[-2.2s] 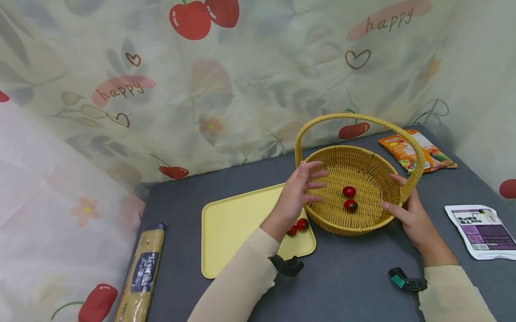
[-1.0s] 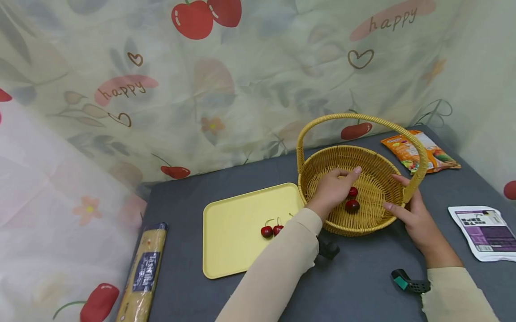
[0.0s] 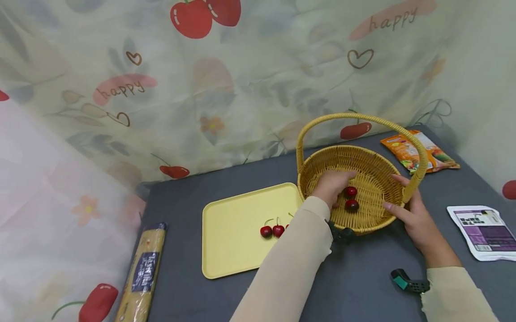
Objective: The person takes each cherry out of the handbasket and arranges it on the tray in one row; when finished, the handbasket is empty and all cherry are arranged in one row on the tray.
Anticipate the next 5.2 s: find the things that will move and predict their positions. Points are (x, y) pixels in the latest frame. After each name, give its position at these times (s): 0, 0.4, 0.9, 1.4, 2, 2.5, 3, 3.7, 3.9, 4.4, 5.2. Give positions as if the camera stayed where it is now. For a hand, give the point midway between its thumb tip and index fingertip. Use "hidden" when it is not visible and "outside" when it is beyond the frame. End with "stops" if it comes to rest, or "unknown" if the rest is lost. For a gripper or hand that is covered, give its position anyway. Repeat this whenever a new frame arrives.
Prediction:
red cherry: (351, 191) (352, 182) (353, 170) (345, 171) (310, 191) (275, 202) (254, 217) (250, 233) stops
left hand: (349, 174) (349, 188) (351, 166) (345, 165) (313, 187) (275, 196) (258, 211) (254, 229) (256, 230) (257, 231) (250, 222)

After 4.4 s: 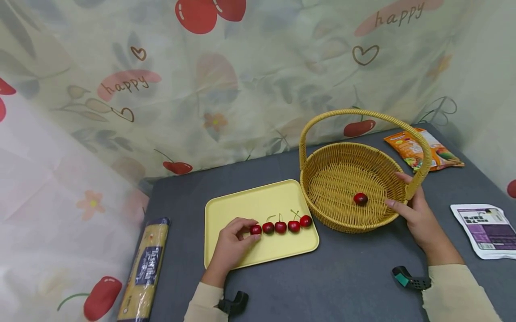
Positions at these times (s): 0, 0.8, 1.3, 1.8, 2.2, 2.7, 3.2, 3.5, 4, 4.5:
red cherry: (360, 199) (360, 199) (360, 199) (360, 199) (360, 199) (360, 199) (360, 199) (360, 199) (363, 199) (362, 179)
left hand: (259, 227) (253, 219) (236, 199) (273, 182) (304, 167) (335, 162) (354, 163) (361, 171) (366, 205) (365, 177)

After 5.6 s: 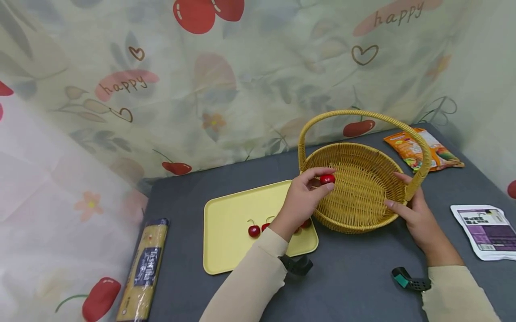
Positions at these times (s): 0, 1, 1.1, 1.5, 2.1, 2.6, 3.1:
red cherry: (327, 180) (268, 201) (260, 204) (241, 217) (238, 233) stops
left hand: (331, 177) (272, 198) (265, 201) (246, 213) (243, 230) stops

